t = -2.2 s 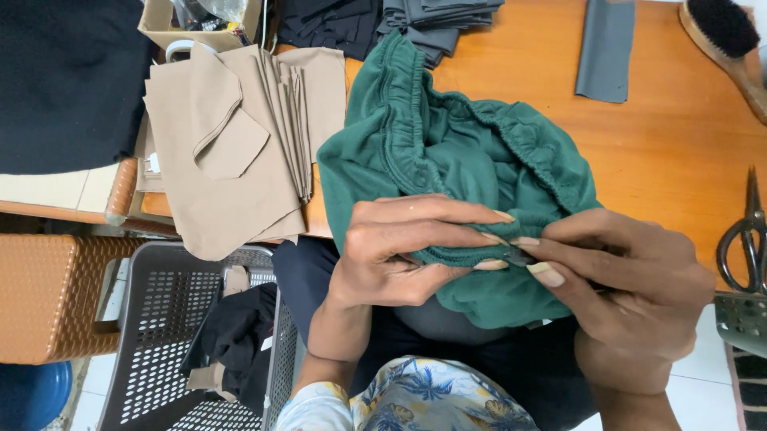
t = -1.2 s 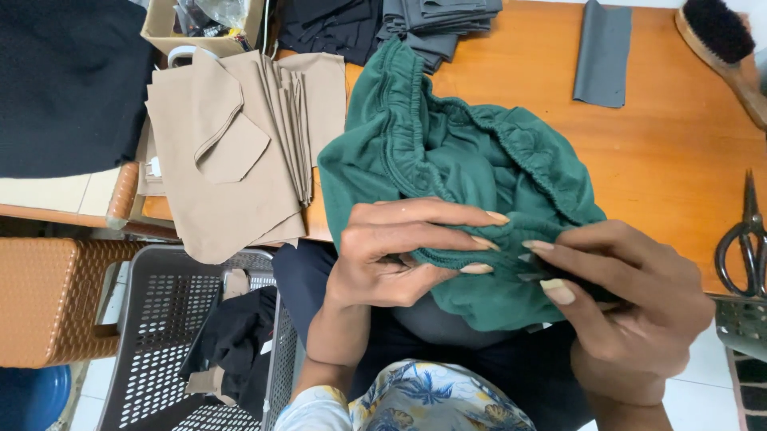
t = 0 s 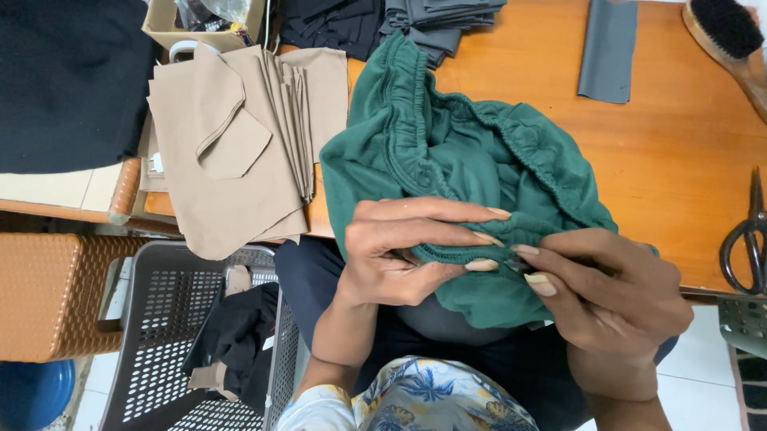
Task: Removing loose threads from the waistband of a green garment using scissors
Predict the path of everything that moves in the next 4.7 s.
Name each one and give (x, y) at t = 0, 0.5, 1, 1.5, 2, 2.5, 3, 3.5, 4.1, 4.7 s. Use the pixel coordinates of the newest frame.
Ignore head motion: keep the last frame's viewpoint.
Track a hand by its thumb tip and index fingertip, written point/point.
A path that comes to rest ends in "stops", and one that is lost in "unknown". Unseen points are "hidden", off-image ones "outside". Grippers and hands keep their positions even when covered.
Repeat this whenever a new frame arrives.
black thread snips: (551, 266) (563, 270) (549, 266) (549, 265) (549, 266) (587, 262) (582, 263) (634, 267) (625, 261) (587, 286)
left hand: (487, 261)/(484, 242) (490, 259)/(482, 234) (486, 249)/(482, 231) (491, 253)/(483, 232) (491, 251)/(484, 230) (475, 223)/(471, 214) (430, 208)/(442, 204) (481, 269)/(485, 223) (501, 255)/(496, 258) (502, 275)/(501, 272)
right hand: (537, 274)/(531, 254) (550, 261)/(539, 245) (546, 274)/(540, 246) (547, 272)/(538, 248) (551, 272)/(539, 253) (515, 290)/(563, 226) (507, 264)/(549, 214) (578, 241)/(589, 241) (570, 228)/(622, 194) (547, 273)/(551, 256)

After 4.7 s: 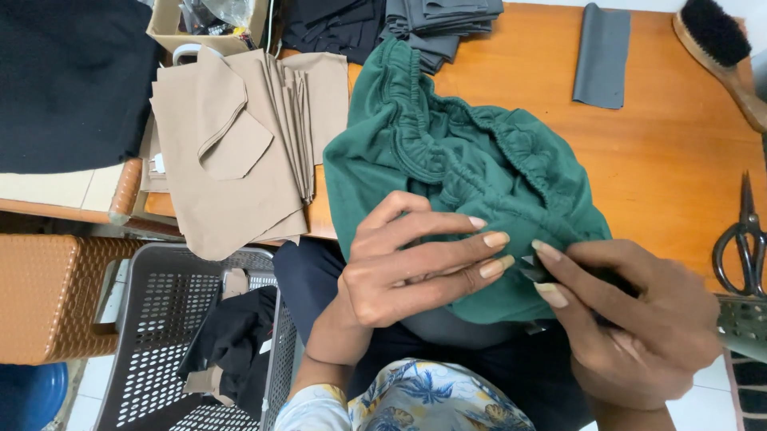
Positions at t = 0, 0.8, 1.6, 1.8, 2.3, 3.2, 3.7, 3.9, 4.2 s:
black thread snips: (581, 281) (582, 280) (575, 276) (574, 276) (573, 271) (610, 266) (575, 256) stops
left hand: (499, 269)/(498, 266) (502, 265)/(498, 268) (498, 263)/(493, 266) (493, 265)/(491, 266) (496, 259)/(489, 263) (482, 213)/(457, 216) (453, 168)/(430, 169) (454, 167)/(430, 164) (398, 135)/(373, 121)
right hand: (543, 269)/(546, 253) (539, 280)/(544, 263) (539, 276)/(541, 257) (538, 279)/(534, 260) (541, 273)/(541, 255) (584, 263)/(580, 219) (496, 261)/(561, 241) (500, 249)/(561, 243) (511, 248)/(562, 239)

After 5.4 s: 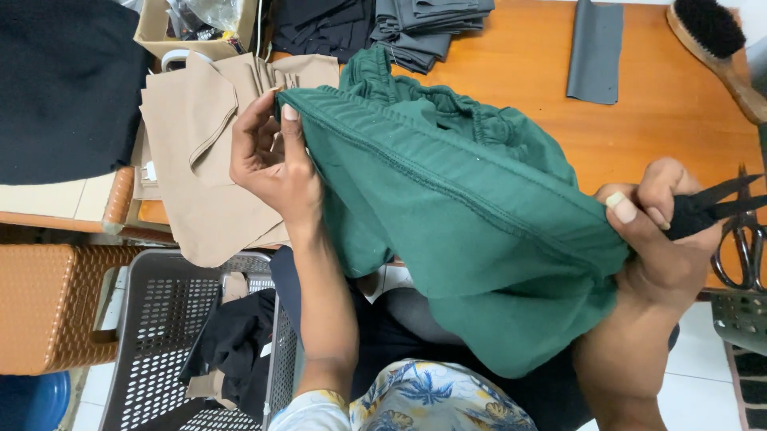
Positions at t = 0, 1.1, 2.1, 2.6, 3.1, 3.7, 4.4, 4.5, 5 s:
green shorts: (461, 210) (456, 209) (456, 206) (460, 212) (466, 207) (473, 194) (477, 197) (479, 197) (506, 195)
black thread snips: (707, 208) (652, 188) (614, 170) (608, 229) (636, 231) (603, 233) (592, 252) (595, 252) (659, 282)
left hand: (283, 108)/(268, 97) (501, 225)/(506, 214) (512, 254)/(486, 242) (440, 216)/(434, 242) (407, 198)/(407, 230) (494, 229)/(484, 219) (535, 279)/(511, 234) (535, 262)/(517, 239) (552, 260)/(538, 256)
right hand: (611, 203)/(660, 221) (563, 186)/(612, 205) (537, 161)/(578, 187) (544, 270)/(543, 202) (553, 235)/(576, 218) (541, 234)/(537, 201) (524, 235)/(527, 233) (536, 230)/(543, 229) (634, 304)/(597, 228)

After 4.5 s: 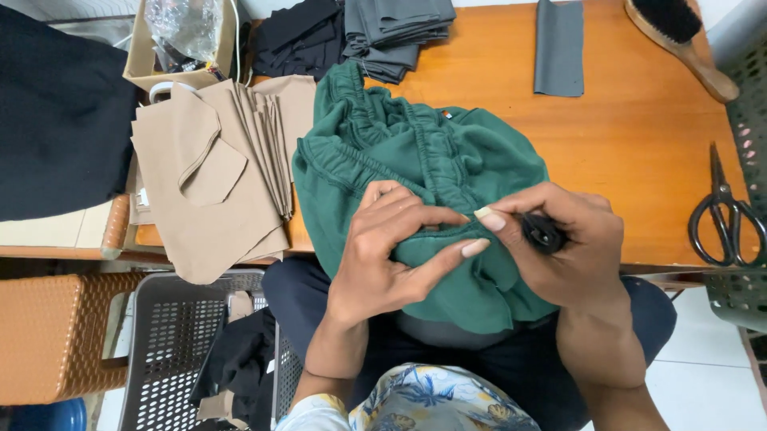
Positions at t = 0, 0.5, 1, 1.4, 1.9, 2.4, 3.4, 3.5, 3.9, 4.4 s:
green shorts: (429, 189) (446, 184) (441, 189) (438, 187) (441, 183) (436, 184) (426, 190) (426, 184) (423, 184) (430, 188)
black thread snips: (543, 232) (593, 252) (543, 247) (546, 245) (543, 242) (553, 243) (563, 268) (564, 269) (569, 259) (541, 281)
left hand: (480, 244)/(464, 224) (492, 240)/(483, 238) (489, 239)/(478, 259) (491, 231)/(465, 265) (492, 231)/(467, 260) (472, 232)/(463, 251) (448, 242)/(449, 226) (444, 247)/(452, 230) (454, 252)/(470, 238) (464, 263)/(479, 240)
right hand: (488, 216)/(495, 215) (568, 274)/(539, 208) (541, 260)/(536, 220) (530, 257)/(522, 225) (528, 254)/(520, 226) (551, 254)/(542, 220) (499, 252)/(501, 237) (499, 250)/(503, 237) (519, 268)/(517, 209) (521, 282)/(529, 246)

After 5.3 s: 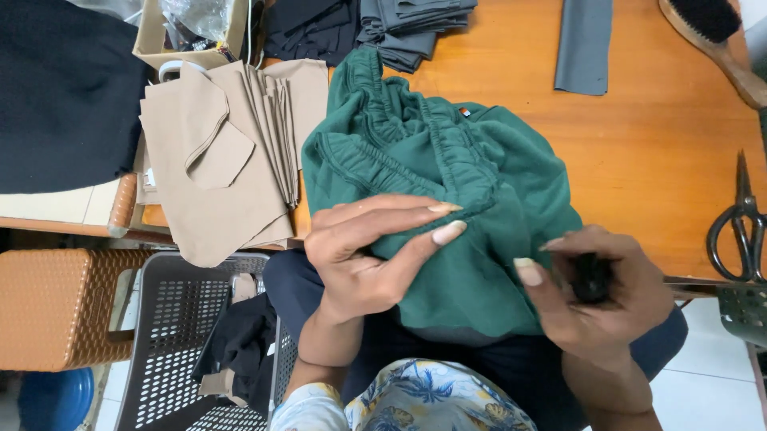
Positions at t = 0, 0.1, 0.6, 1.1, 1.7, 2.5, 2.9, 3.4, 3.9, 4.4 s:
green shorts: (443, 186) (445, 185) (445, 180) (441, 198) (443, 182) (441, 184) (445, 200) (449, 205) (448, 203) (447, 167)
black thread snips: (590, 278) (574, 280) (535, 275) (563, 256) (548, 267) (593, 263) (623, 290) (618, 300) (674, 260) (667, 164)
left hand: (458, 225)/(442, 215) (457, 222)/(442, 212) (447, 204)/(436, 196) (450, 237)/(466, 199) (462, 219)/(455, 240) (445, 212)/(439, 234) (414, 182)/(406, 211) (326, 96)/(346, 107) (295, 67)/(312, 83) (312, 31)/(317, 48)
right hand: (525, 261)/(560, 250) (508, 256)/(537, 248) (487, 250)/(495, 245) (516, 243)/(521, 246) (481, 259)/(502, 231) (537, 234)/(546, 238) (566, 284)/(579, 281) (568, 306)/(582, 281) (639, 234)/(648, 231) (634, 147)/(655, 140)

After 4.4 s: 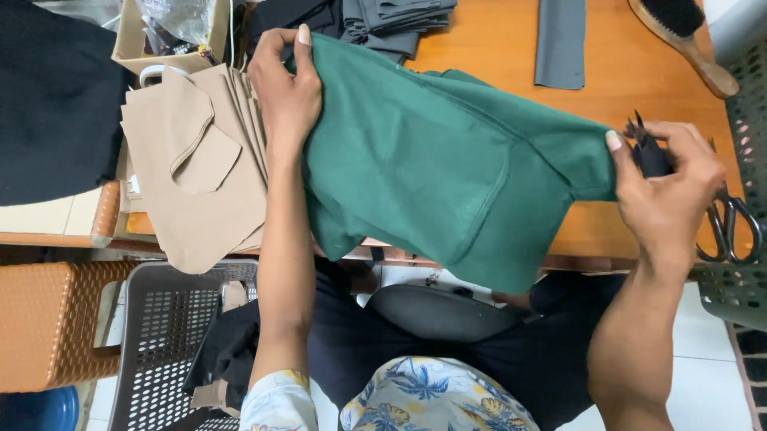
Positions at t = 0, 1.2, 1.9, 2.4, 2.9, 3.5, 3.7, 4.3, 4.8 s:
black thread snips: (647, 151) (604, 192) (625, 173) (713, 194) (621, 294) (576, 260) (536, 251) (495, 224) (490, 228)
left hand: (299, 30)/(304, 47) (304, 51)/(309, 67) (381, 90)/(367, 81) (419, 261)/(450, 202) (428, 249)/(439, 216) (439, 211)/(450, 200) (443, 209)/(447, 196) (449, 217)/(448, 208) (455, 230)/(453, 217)
right hand: (616, 136)/(635, 128) (575, 172)/(620, 174) (602, 153)/(603, 160) (686, 162)/(683, 179) (586, 291)/(599, 309) (530, 251)/(536, 235) (492, 237)/(498, 215) (461, 209)/(462, 210) (462, 210)/(462, 221)

